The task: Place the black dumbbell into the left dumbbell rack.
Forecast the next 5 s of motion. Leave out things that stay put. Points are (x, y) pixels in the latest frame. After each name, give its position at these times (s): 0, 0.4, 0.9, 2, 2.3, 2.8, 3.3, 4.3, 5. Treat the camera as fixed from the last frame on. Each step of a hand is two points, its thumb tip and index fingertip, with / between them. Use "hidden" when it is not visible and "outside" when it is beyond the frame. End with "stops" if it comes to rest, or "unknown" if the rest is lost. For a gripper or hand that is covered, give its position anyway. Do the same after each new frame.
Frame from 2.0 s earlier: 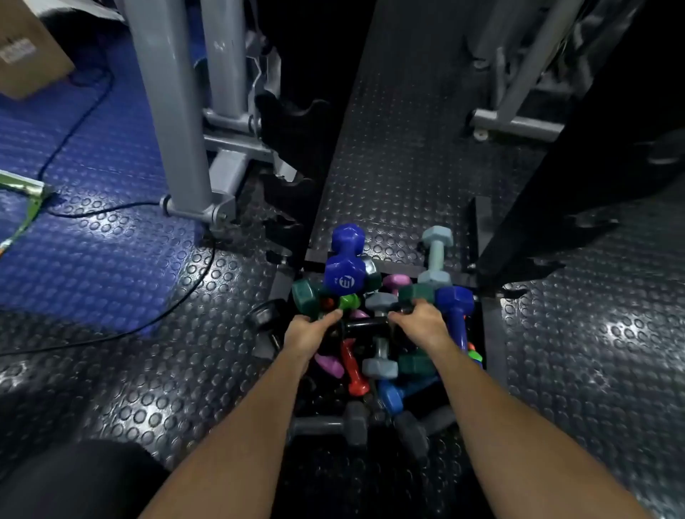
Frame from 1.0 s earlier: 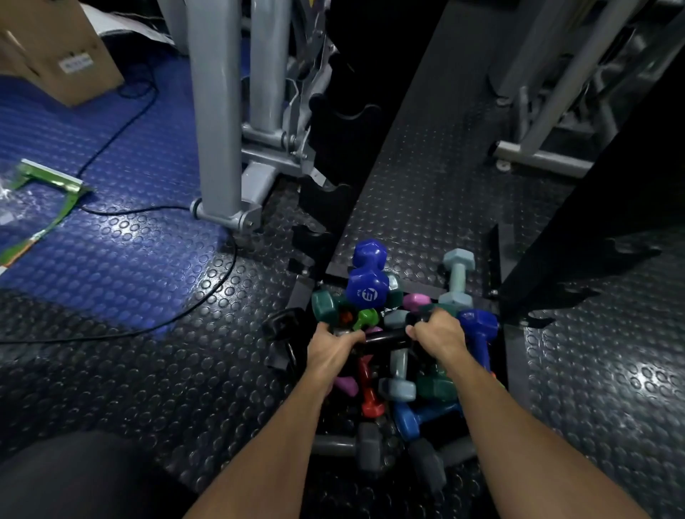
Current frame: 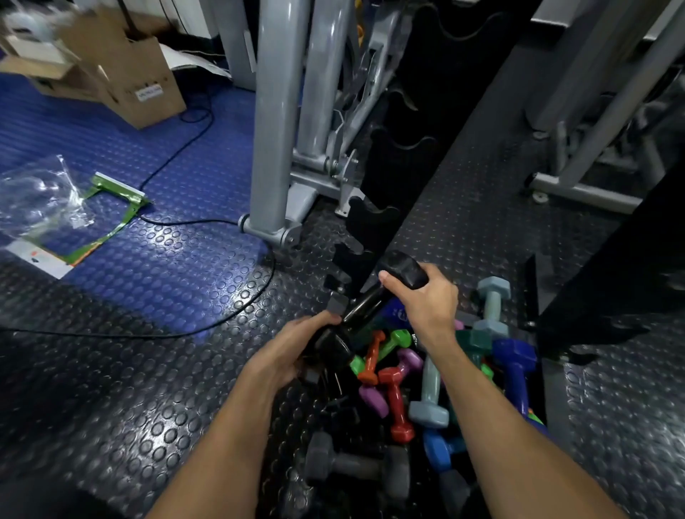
black dumbbell: (365, 308) (338, 307) (328, 316) (325, 270) (325, 262) (339, 258) (343, 273) (341, 282) (341, 282)
left hand: (342, 321)/(339, 331) (338, 310)/(335, 313) (326, 310)/(331, 323) (322, 260)/(327, 271) (315, 242)/(325, 258) (331, 233)/(328, 251) (335, 229)/(348, 253) (330, 290)/(323, 302) (348, 342)/(323, 338)
right hand: (383, 272)/(405, 269) (347, 277)/(368, 269) (317, 280)/(346, 261) (318, 300)/(356, 279) (317, 294)/(374, 267) (330, 292)/(368, 266) (348, 302)/(371, 266) (357, 309)/(362, 291) (343, 368)/(345, 369)

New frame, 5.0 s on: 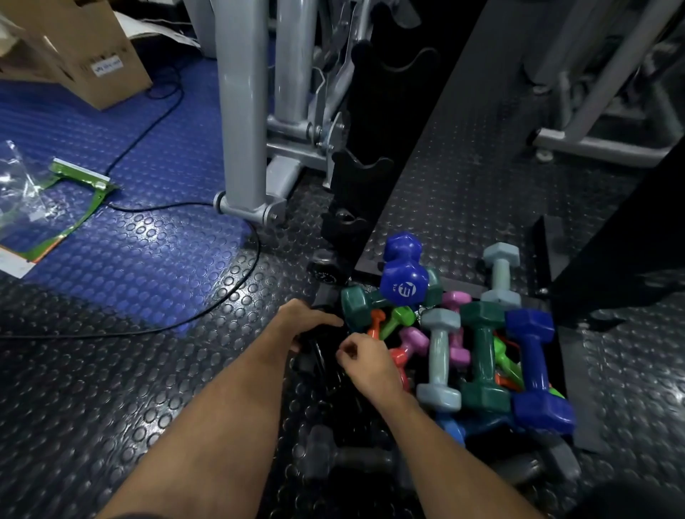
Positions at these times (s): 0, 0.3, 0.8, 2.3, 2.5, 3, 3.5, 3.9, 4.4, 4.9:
black dumbbell: (327, 364) (328, 359) (327, 360) (584, 332) (616, 347) (648, 355) outside (663, 310) (634, 304) (622, 309)
left hand: (343, 325)/(315, 322) (339, 321)/(318, 325) (340, 319)/(321, 325) (549, 300)/(548, 314) (596, 316)/(578, 325) (643, 344)/(598, 343) outside/(678, 358) (667, 334)/(660, 334) (642, 320)/(633, 315) (613, 320)/(620, 324)
right hand: (339, 353)/(341, 354) (331, 382)/(359, 380) (331, 383)/(333, 390) (642, 309)/outside (671, 327)/(666, 366) (648, 337)/(627, 346) (683, 310)/(675, 322) (659, 293)/(655, 314) (640, 293)/(626, 280) (634, 308)/(620, 292)

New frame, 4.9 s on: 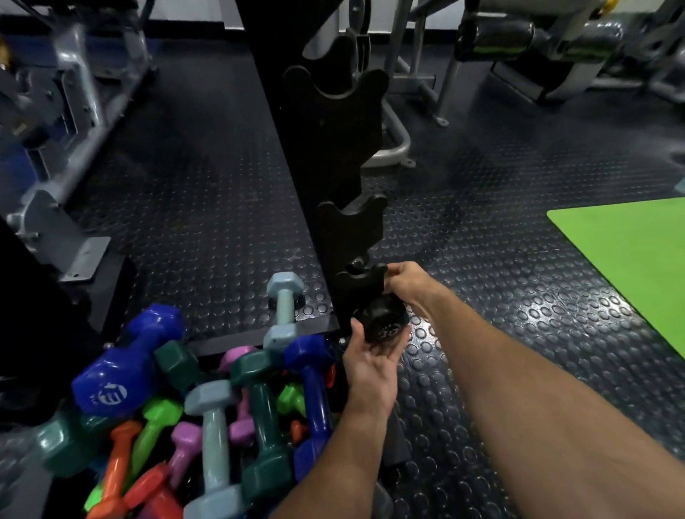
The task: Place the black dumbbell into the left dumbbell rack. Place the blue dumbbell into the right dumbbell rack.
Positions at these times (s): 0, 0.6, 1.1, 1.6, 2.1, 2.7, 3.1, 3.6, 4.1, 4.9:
black dumbbell: (376, 301) (368, 308) (368, 320) stops
blue dumbbell: (317, 405) (317, 405) (317, 405) (317, 405) (318, 405) (334, 377) (385, 315) (412, 282) (399, 251) (369, 246)
left hand: (360, 320)/(377, 318) (347, 325)/(367, 334) (322, 329)/(325, 339) (336, 370)/(306, 343) (336, 361)/(317, 348) (329, 321)/(299, 315) (355, 327)/(354, 334) (405, 321)/(391, 321) (397, 277)/(404, 284) (348, 266)/(393, 267)
right hand: (386, 295)/(372, 285) (373, 305)/(366, 298) (400, 298)/(400, 305) (282, 434)/(335, 421) (286, 452)/(343, 439) (328, 442)/(383, 386) (394, 264)/(431, 249) (426, 216)/(436, 228) (404, 234)/(423, 211) (386, 242)/(378, 191)

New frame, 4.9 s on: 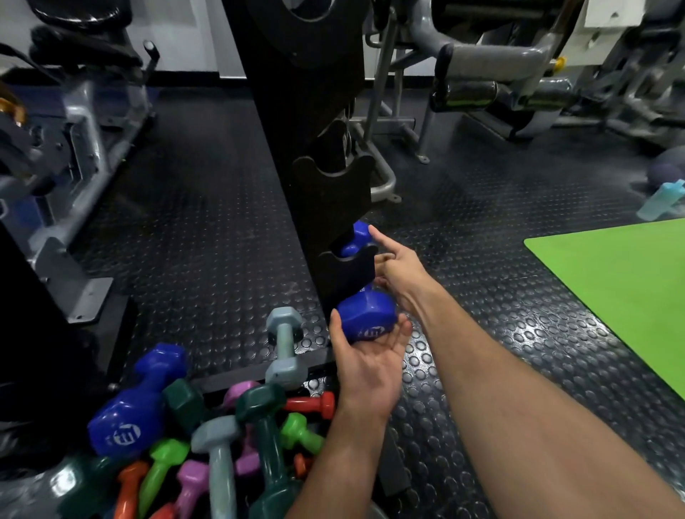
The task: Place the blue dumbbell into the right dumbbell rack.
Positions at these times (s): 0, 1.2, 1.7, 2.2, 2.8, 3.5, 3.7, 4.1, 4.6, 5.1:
blue dumbbell: (363, 284) (356, 318) stops
blue dumbbell: (138, 402) (138, 402) (138, 402) (140, 385) (172, 384) (140, 403) (127, 455) outside outside outside
left hand: (346, 304)/(385, 303) (302, 314)/(317, 330) (191, 351)/(194, 365) (162, 393)/(105, 380) (167, 405)/(114, 390) (116, 458)/(96, 446) outside/(98, 497) outside outside outside
right hand: (378, 280)/(369, 233) (404, 291)/(395, 297) (274, 383)/(274, 397) (151, 344)/(161, 354) (142, 362)/(160, 355) (114, 370)/(147, 351) (83, 425)/(122, 385) (34, 477)/(53, 428) outside/(2, 477) outside

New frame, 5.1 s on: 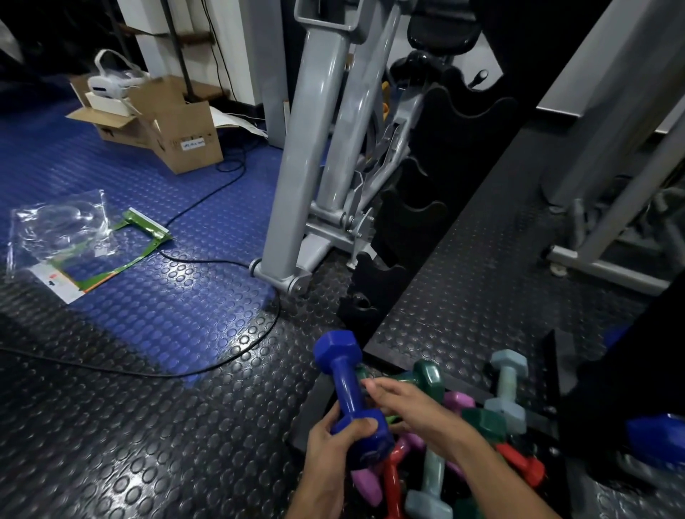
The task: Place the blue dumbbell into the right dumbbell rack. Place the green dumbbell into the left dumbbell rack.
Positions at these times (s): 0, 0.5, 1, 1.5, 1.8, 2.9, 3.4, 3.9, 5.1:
blue dumbbell: (350, 395) (353, 384) (356, 394) (330, 350) (330, 330) (352, 277) (359, 302) stops
dark green dumbbell: (401, 381) (401, 381) (401, 381) (401, 381) (401, 381) (401, 381) (401, 381) (401, 381) (385, 391)
left hand: (382, 439)/(374, 399) (378, 400)/(383, 387) (305, 351)/(327, 372) (306, 293)/(304, 307) (292, 281)/(309, 294) (350, 261)/(356, 262) (351, 257)/(369, 272) (324, 303)/(327, 309) (377, 406)/(359, 396)
right hand: (367, 381)/(354, 384) (366, 405)/(360, 369) (370, 402)/(364, 387) (345, 383)/(348, 371) (353, 347)/(355, 345) (345, 293)/(341, 314) (375, 314)/(370, 324) (417, 324)/(413, 333) (397, 371)/(412, 368)

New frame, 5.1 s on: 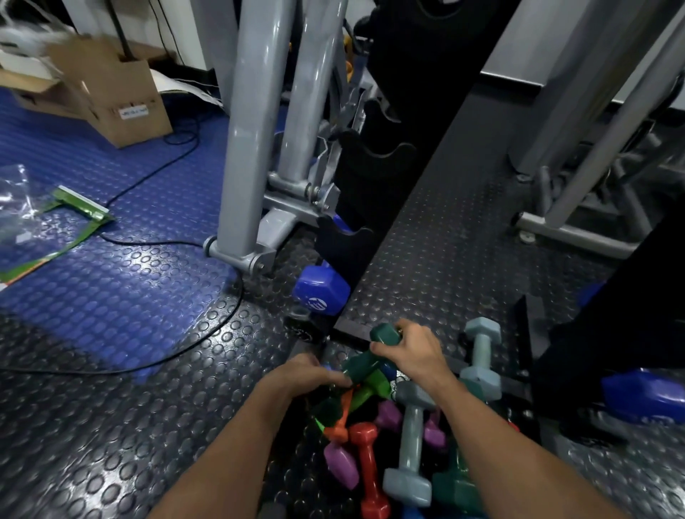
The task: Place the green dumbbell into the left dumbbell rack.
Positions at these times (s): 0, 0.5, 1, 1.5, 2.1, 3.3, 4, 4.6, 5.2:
dark green dumbbell: (356, 369) (323, 410) (233, 367) (245, 233) (322, 173) (343, 223) (340, 228) stops
left hand: (349, 386)/(330, 377) (346, 400)/(342, 402) (243, 341)/(257, 360) (256, 211)/(261, 227) (326, 151)/(330, 167) (331, 123)/(354, 159) (382, 345)/(358, 329) (493, 395)/(470, 375) (492, 422)/(477, 389)
right hand: (370, 347)/(386, 343) (330, 357)/(351, 348) (257, 372)/(260, 401) (260, 262)/(278, 266) (332, 200)/(321, 220) (376, 234)/(373, 236) (470, 340)/(470, 347) (481, 415)/(488, 431) (446, 471)/(462, 476)

